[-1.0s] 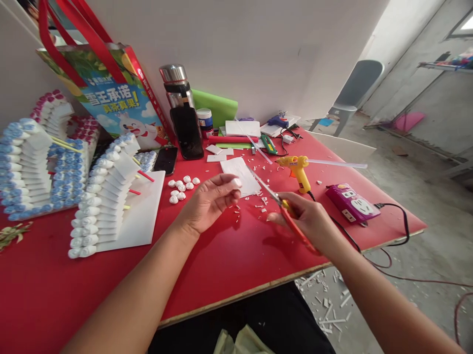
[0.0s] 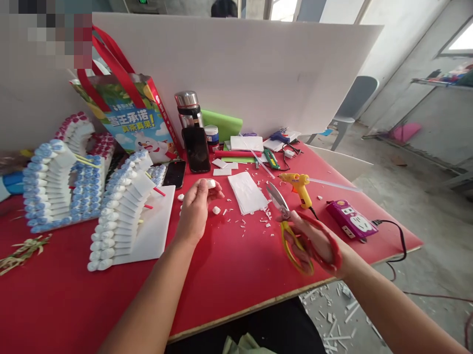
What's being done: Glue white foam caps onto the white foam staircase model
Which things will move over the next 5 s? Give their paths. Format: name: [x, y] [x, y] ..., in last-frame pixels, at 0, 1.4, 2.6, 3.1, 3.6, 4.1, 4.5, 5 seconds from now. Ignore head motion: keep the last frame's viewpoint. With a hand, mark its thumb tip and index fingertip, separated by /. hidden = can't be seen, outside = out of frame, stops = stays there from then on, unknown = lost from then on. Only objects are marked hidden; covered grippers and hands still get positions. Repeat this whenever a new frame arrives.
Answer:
scissors with red and yellow handles: [292, 224] [285, 219] [274, 206] stops
white foam cap: [211, 184] [257, 246] [195, 232] [65, 235] [87, 231] [108, 226] [160, 214] [170, 208]
white foam staircase model: [129, 216] [129, 216] [129, 216] [129, 216] [129, 216] [144, 219] [191, 214] [199, 210]
bunch of white foam caps: [183, 198] [183, 198] [183, 198] [183, 198] [182, 211] [198, 205] [212, 200] [229, 193]
left hand: [206, 179]/[216, 186] [258, 247]/[265, 245] [193, 238]/[196, 229] [70, 236]/[71, 228] [84, 228]/[94, 225] [113, 224]/[120, 223] [158, 213]/[163, 213] [170, 206]/[173, 207]
right hand: [289, 213]/[280, 226] [285, 224]/[288, 212] [284, 285]/[276, 274] [195, 233]/[199, 190] [174, 219]/[172, 199] [198, 202]/[202, 202] [221, 197]/[224, 199] [236, 197]/[232, 190]

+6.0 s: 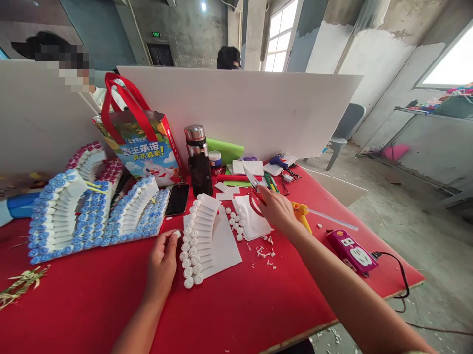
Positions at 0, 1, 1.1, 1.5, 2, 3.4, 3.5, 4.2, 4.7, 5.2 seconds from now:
white tissue sheet: [251, 218] [249, 220] [252, 222] [261, 217] [253, 193] [238, 190] stops
left hand: [177, 234]/[178, 233] [175, 235]/[177, 234] [175, 235]/[178, 234] [176, 235]/[178, 234] [174, 235]/[177, 234] [169, 232]/[175, 234] [169, 232]/[174, 233] [164, 233]/[171, 235] [168, 231]/[176, 235] [165, 222]/[171, 229]
right hand: [265, 203]/[259, 189] [254, 216]/[256, 216] [257, 216]/[259, 217] [272, 212]/[270, 213] [264, 191]/[259, 189] [291, 247]/[302, 265] [291, 248]/[301, 265] [306, 232]/[312, 222] [292, 221]/[303, 226] [297, 226]/[289, 220]

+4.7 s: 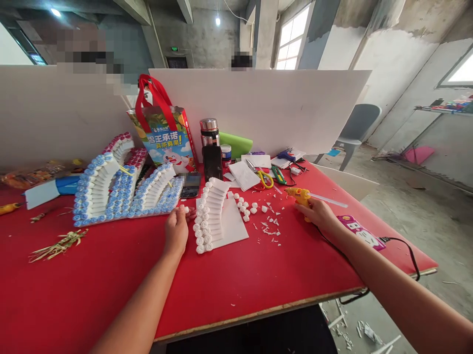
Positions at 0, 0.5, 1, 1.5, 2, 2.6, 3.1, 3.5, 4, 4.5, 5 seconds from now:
white foam cap: [185, 209] [183, 206] [211, 192] [218, 196] [221, 198] stops
yellow hot glue gun: [302, 197] [304, 191] [264, 194] [262, 201] stops
left hand: [182, 204]/[188, 210] [179, 197]/[184, 204] [214, 192]/[212, 188] [219, 198]/[217, 192] [221, 201]/[219, 196] stops
right hand: [295, 205]/[306, 211] [297, 196]/[291, 195] [257, 195]/[252, 206] [256, 204]/[256, 218] [255, 204]/[255, 220] stops

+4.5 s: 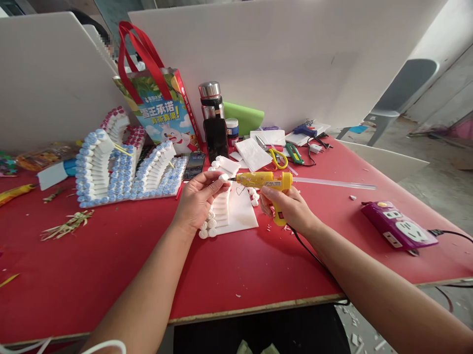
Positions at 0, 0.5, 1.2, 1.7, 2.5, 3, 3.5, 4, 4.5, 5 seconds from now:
white foam cap: [225, 178] [226, 179] [215, 181] [217, 183] [215, 183] [213, 183] stops
yellow hot glue gun: [271, 184] [272, 183] [278, 176] [279, 176] [280, 176] [279, 176] [281, 175] [280, 176] [282, 175] [289, 170]
left hand: [225, 181]/[222, 174] [227, 182]/[224, 176] [215, 184]/[218, 180] [215, 186]/[220, 183] [215, 185]/[218, 184] [214, 184]/[217, 182] [209, 182]/[209, 184] [210, 184]/[210, 185] [203, 177]/[204, 178] [212, 183]/[208, 185]
right hand: [264, 188]/[272, 209] [263, 189]/[268, 208] [271, 178]/[269, 196] [272, 178]/[269, 194] [272, 177]/[269, 193] [272, 178]/[269, 193] [273, 177]/[270, 193] [272, 178]/[269, 194] [274, 177]/[270, 192] [281, 171]/[277, 186]

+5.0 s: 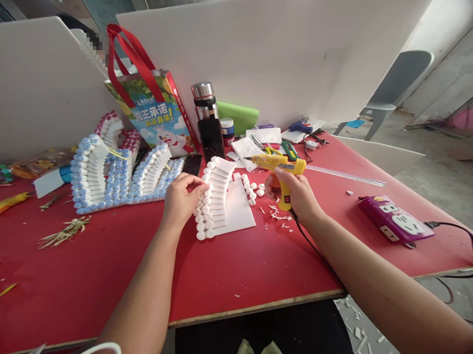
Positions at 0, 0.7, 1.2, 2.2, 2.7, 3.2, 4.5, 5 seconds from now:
white foam cap: hidden hidden hidden [214, 187] [234, 188] [229, 183] stops
yellow hot glue gun: [283, 168] [299, 157] [305, 155] [271, 179] [280, 171] [273, 177] stops
left hand: [207, 185]/[204, 187] [242, 185]/[243, 185] [264, 191]/[264, 196] [221, 185]/[220, 175] [233, 188]/[238, 180] [228, 186]/[228, 178] stops
right hand: [275, 170]/[272, 185] [296, 155]/[287, 171] [301, 151]/[290, 167] [263, 183]/[261, 199] [272, 173]/[267, 189] [267, 180]/[262, 194] [267, 180]/[267, 197] [265, 182]/[268, 202]

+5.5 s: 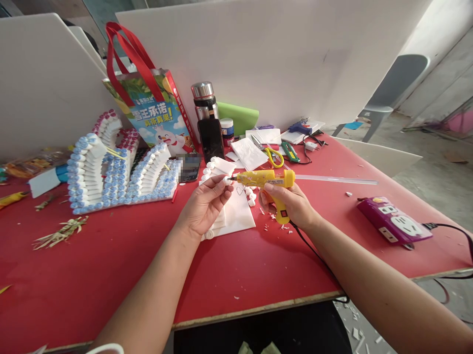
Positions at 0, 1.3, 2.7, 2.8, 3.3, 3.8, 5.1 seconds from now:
white foam cap: [228, 181] [226, 179] [228, 181] [228, 180] [227, 179] [226, 179] [211, 171]
yellow hot glue gun: [272, 182] [273, 182] [273, 182] [273, 182] [274, 181] [272, 183] [281, 175]
left hand: [226, 184]/[225, 177] [223, 182]/[223, 176] [226, 183]/[225, 177] [226, 184]/[225, 177] [225, 182]/[223, 176] [225, 182]/[223, 176] [212, 175]/[208, 169]
right hand: [264, 185]/[266, 202] [264, 185]/[270, 206] [264, 186]/[275, 206] [265, 185]/[276, 206] [265, 185]/[272, 206] [264, 186]/[276, 207] [273, 175]/[272, 195]

